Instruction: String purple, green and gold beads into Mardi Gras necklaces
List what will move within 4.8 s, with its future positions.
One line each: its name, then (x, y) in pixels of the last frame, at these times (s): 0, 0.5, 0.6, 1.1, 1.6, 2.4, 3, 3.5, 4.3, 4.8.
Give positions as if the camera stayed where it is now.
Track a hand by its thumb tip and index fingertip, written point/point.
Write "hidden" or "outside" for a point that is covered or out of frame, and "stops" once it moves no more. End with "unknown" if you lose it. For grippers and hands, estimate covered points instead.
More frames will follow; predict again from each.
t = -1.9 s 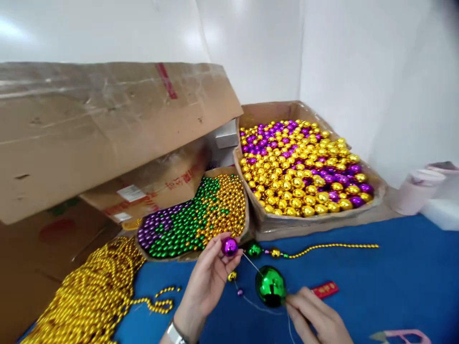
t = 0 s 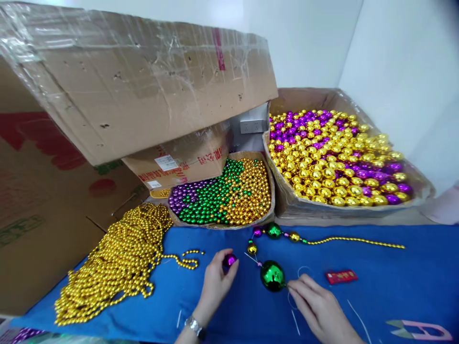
large green bead: (272, 275) (278, 270) (279, 268) (285, 262) (279, 270) (291, 278) (274, 264) (262, 253) stops
large purple bead: (229, 262) (251, 260) (251, 260) (251, 260) (251, 260) (251, 260) (251, 260) (251, 260) (244, 262) (260, 276)
small gold bead: hidden hidden hidden (253, 220) (250, 240) hidden hidden (277, 262) stops
long threaded needle: (258, 263) (265, 256) (266, 254) (273, 247) (266, 258) (289, 251) hidden hidden (275, 288) (281, 292)
left hand: (237, 261)/(234, 251) (238, 221)/(240, 216) (246, 207)/(245, 205) (250, 219)/(254, 214) (247, 238)/(252, 233) (293, 252)/(297, 250) (290, 268)/(295, 267) (250, 272)/(252, 260) (237, 259)/(241, 250) (254, 274)/(256, 260)

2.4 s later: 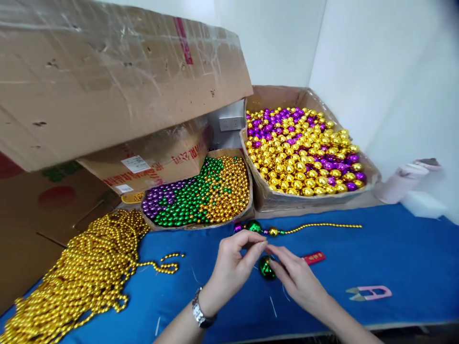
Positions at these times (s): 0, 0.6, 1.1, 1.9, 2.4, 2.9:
large green bead: (267, 269) (252, 257) (241, 249) stops
large purple bead: (224, 258) (224, 258) (224, 258) (217, 260) (232, 271) (231, 274)
long threaded needle: (263, 244) hidden hidden (251, 281) (256, 284) (256, 283)
left hand: (263, 245)/(267, 242) (268, 260)/(271, 258) (228, 269)/(230, 257) (213, 258)/(219, 248) (229, 271)/(232, 257) (232, 274)/(235, 258)

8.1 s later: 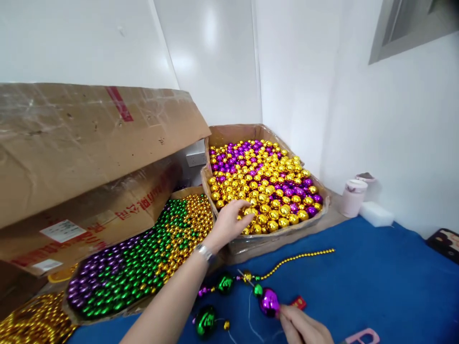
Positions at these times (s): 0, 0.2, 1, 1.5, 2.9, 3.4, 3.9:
large purple bead: hidden hidden (237, 340) outside (310, 309) hidden hidden
small green bead: hidden hidden (223, 328) (219, 338) (294, 296) hidden hidden
medium gold bead: hidden (223, 254) (198, 321) (191, 327) hidden hidden hidden
long threaded needle: hidden hidden (217, 323) (211, 333) (283, 287) hidden hidden
left hand: (252, 220)/(253, 212) (218, 249)/(225, 237) (193, 326)/(198, 298) (185, 333)/(189, 311) outside (272, 198)/(269, 191) (207, 258)/(214, 246)

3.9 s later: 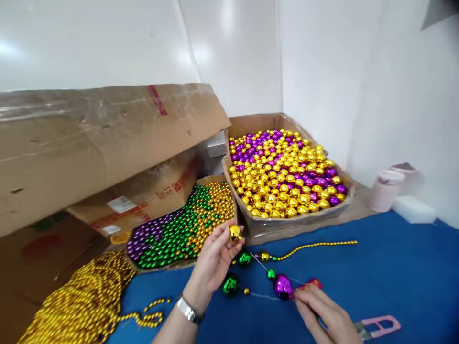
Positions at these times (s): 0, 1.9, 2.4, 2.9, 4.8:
medium gold bead: (235, 232) (214, 300) (216, 308) hidden (221, 283)
left hand: (230, 229)/(235, 221) (214, 303)/(215, 283) (218, 311)/(219, 290) (184, 251)/(186, 248) (167, 241)/(170, 236)

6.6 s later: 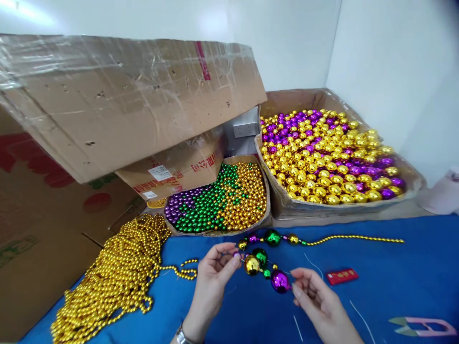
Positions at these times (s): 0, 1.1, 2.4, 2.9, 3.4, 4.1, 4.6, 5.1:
large purple bead: (280, 281) (273, 293) (224, 265) stops
small green bead: (267, 273) hidden (237, 267) stops
small purple bead: (237, 256) hidden (256, 274) stops
large green bead: hidden hidden hidden hidden outside (212, 282) (226, 293) (239, 300)
long threaded needle: (243, 260) (292, 262) (387, 233) (337, 236) (266, 276) (253, 296) (260, 303) (268, 311)
left hand: (238, 256)/(234, 246) (295, 304)/(290, 270) unknown
right hand: (294, 284)/(290, 276) (295, 280)/(286, 285) (378, 257)/(362, 251) (342, 272)/(325, 266) (290, 319)/(275, 303) (293, 328)/(274, 317) (294, 326)/(276, 314) (288, 329)/(274, 328)

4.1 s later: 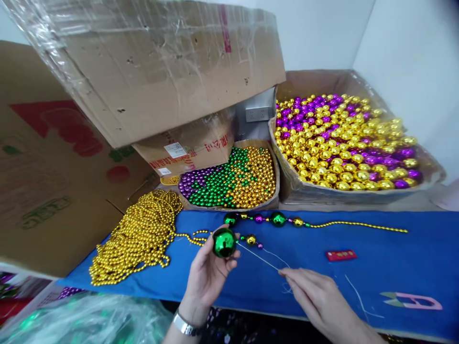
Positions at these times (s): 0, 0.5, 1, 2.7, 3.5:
large green bead: (224, 243) (237, 251) (248, 257) (283, 242) (281, 240)
long threaded needle: (259, 258) (264, 264) (271, 270) (267, 229) (267, 228)
left hand: (217, 238)/(227, 228) (232, 248)/(237, 235) (250, 263)/(248, 237) (250, 184)/(250, 182) (260, 216)/(258, 209)
right hand: (293, 284)/(277, 275) (294, 283)/(278, 273) (288, 285)/(275, 283) (300, 257)/(294, 265) (300, 256)/(291, 258)

